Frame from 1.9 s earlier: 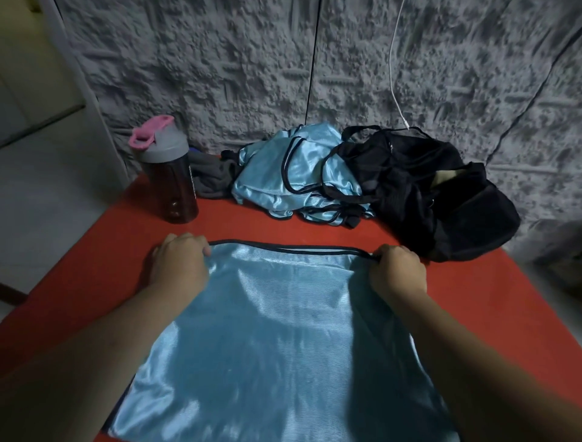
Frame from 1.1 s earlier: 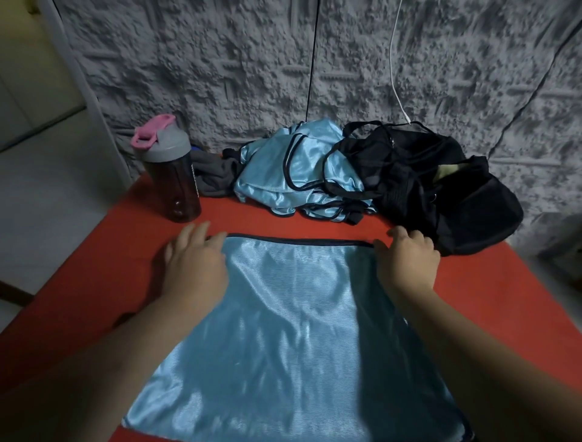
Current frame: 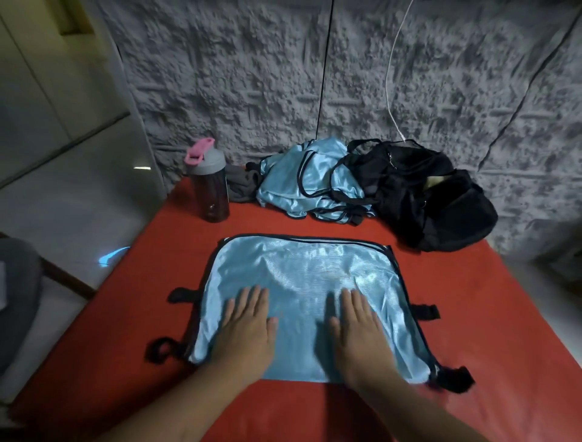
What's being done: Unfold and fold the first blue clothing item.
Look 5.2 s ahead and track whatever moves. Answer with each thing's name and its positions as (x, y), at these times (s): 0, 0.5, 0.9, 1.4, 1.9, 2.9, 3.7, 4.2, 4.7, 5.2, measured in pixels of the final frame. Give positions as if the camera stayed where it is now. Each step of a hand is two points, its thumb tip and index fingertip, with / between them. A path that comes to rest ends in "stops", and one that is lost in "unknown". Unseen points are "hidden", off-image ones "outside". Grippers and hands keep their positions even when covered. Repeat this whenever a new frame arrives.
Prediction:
light blue sports bib with black trim: (305, 305) (305, 305) (307, 305) (307, 304) (295, 302) (349, 305) (364, 310) stops
left hand: (273, 316)/(266, 282) (196, 308)/(185, 280) (208, 337)/(179, 339) (196, 344)/(184, 330) (212, 335)/(198, 319) (408, 312)/(408, 313) (353, 325)/(333, 315) (350, 318)/(337, 307) (362, 323)/(356, 287) (361, 355)/(362, 315)
right hand: (332, 314)/(342, 288) (368, 329)/(381, 299) (320, 295)/(321, 283) (215, 257)/(228, 247) (227, 248)/(225, 252) (386, 252)/(377, 254) (364, 337)/(366, 324) (391, 285)/(392, 257) (376, 324)/(387, 293) (371, 338)/(379, 307)

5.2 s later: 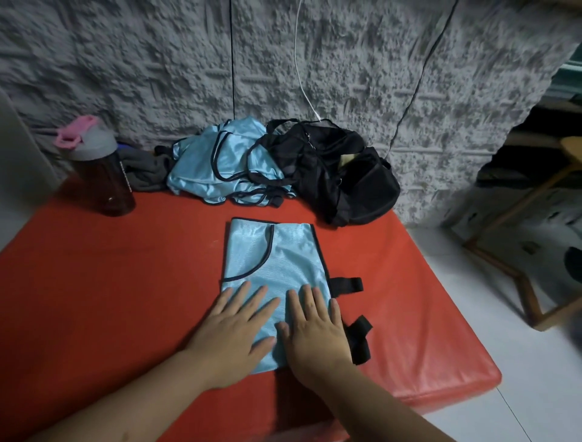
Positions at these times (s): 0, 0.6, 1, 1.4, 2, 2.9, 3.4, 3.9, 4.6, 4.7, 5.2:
light blue sports bib with black trim: (276, 293) (276, 293) (276, 293) (276, 293) (278, 296) (261, 325) (262, 331) (268, 316) (268, 307) stops
left hand: (275, 336)/(278, 297) (258, 279)/(243, 248) (279, 246)/(273, 224) (228, 232)/(209, 218) (254, 368)/(251, 364) (238, 385)/(229, 365) (219, 318)/(219, 310) (236, 282)/(231, 264) (219, 290)/(228, 271) (235, 295)/(244, 278) (263, 310)/(252, 271)
right hand: (283, 318)/(295, 286) (280, 249)/(296, 229) (281, 249)/(296, 229) (286, 245)/(300, 224) (313, 377)/(312, 349) (336, 365)/(326, 361) (344, 316)/(331, 311) (323, 289)/(317, 279) (318, 263)/(328, 258) (318, 260)/(329, 250) (270, 309)/(289, 273)

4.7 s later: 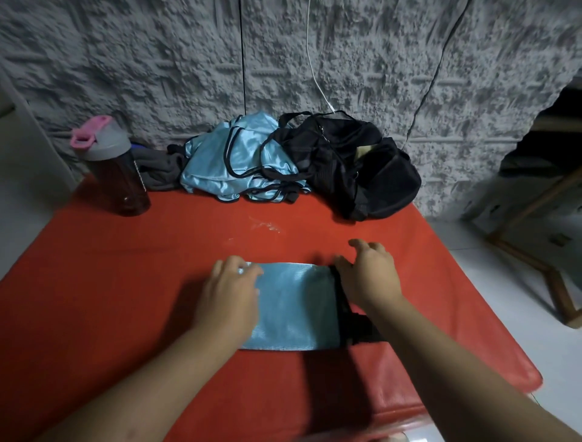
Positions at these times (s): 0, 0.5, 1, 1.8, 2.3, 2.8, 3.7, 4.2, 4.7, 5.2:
light blue sports bib with black trim: (288, 306) (285, 308) (285, 308) (285, 308) (285, 308) (285, 308) (288, 308) (315, 304) (400, 262) (403, 256)
left hand: (253, 293)/(262, 276) (282, 309)/(269, 268) (256, 292)/(238, 262) (222, 298)/(213, 270) (235, 273)/(230, 241) (283, 299)/(274, 265) (235, 293)/(233, 274) (264, 307)/(268, 289) (361, 267)/(363, 253) (394, 293)/(384, 264)
right hand: (337, 256)/(348, 245) (290, 308)/(308, 271) (287, 308)/(307, 270) (287, 310)/(305, 271) (293, 308)/(304, 265) (297, 299)/(318, 264) (326, 301)/(350, 291) (355, 277)/(367, 276) (437, 253)/(450, 252) (406, 260)/(423, 247)

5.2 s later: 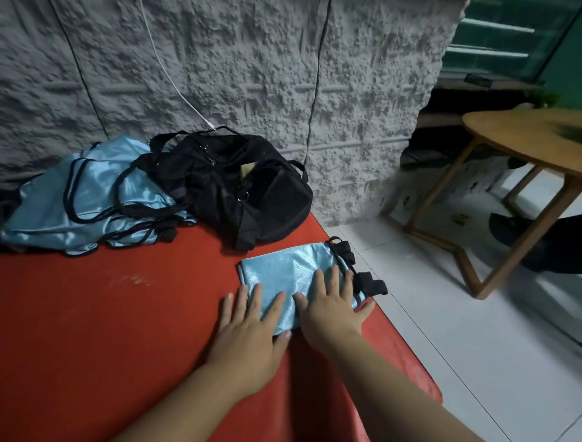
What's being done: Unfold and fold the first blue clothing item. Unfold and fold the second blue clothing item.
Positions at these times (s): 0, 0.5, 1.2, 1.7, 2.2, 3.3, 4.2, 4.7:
light blue sports bib with black trim: (298, 283) (289, 271) (296, 276) stops
light blue sports bib with black trim: (84, 200) (84, 200) (84, 200) (73, 230) (36, 365) (43, 415) (13, 428) outside
left hand: (288, 333)/(280, 297) (263, 314)/(255, 273) (90, 256)/(96, 244) (66, 309)/(80, 304) outside outside outside unknown
right hand: (300, 288)/(321, 267) (286, 262)/(300, 245) (109, 290)/(119, 256) (103, 303)/(113, 292) (101, 429)/(79, 392) (149, 385)/(165, 379) (132, 319)/(114, 318) (37, 402)/outside

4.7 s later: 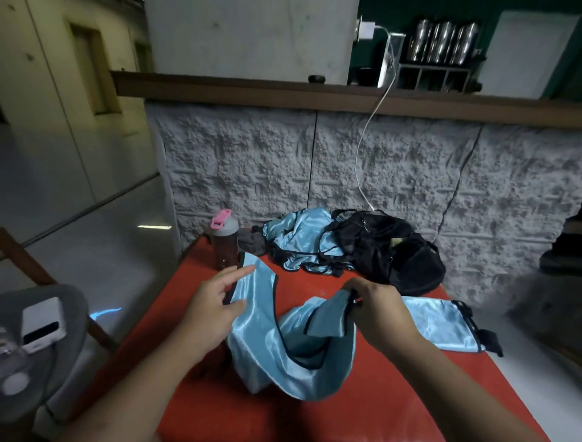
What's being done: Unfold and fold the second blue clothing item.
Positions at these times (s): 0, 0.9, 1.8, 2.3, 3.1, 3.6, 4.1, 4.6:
light blue sports bib with black trim: (289, 346) (298, 318) (296, 331) (301, 334) (296, 346) (290, 344) (288, 347) (295, 327)
left hand: (243, 306)/(257, 268) (245, 264)/(254, 236) (264, 291)/(260, 275) (270, 328)/(256, 306) (250, 333)/(245, 314) (194, 379)/(196, 363) (196, 383)/(196, 377) (224, 343)/(229, 328)
right hand: (356, 309)/(341, 292) (351, 237)/(356, 251) (337, 283)/(347, 267) (339, 333)/(350, 319) (361, 368)/(381, 381) (361, 361)/(366, 372) (356, 404)/(352, 357) (360, 333)/(372, 324)

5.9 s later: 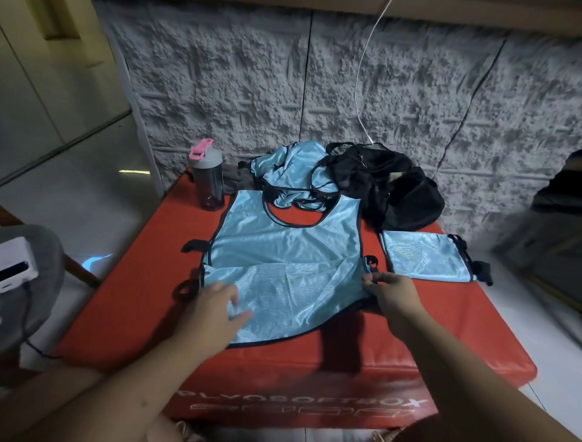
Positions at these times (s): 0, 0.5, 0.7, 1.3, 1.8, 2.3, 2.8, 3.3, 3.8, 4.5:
left hand: (253, 317)/(233, 309) (252, 313)/(250, 322) (239, 314)/(247, 308) (251, 337)/(256, 339) (234, 358)/(249, 333) (214, 326)/(228, 325) (207, 314)/(217, 300) (211, 327)/(213, 316) (218, 321)/(215, 322) (214, 332)/(217, 332)
right hand: (363, 286)/(361, 283) (374, 293)/(361, 268) (361, 299)/(363, 269) (374, 288)/(369, 289) (384, 300)/(386, 305) (384, 295)/(378, 288) (387, 309)/(373, 300) (396, 323)/(385, 321) (398, 308)/(386, 297) (395, 311)/(379, 299)

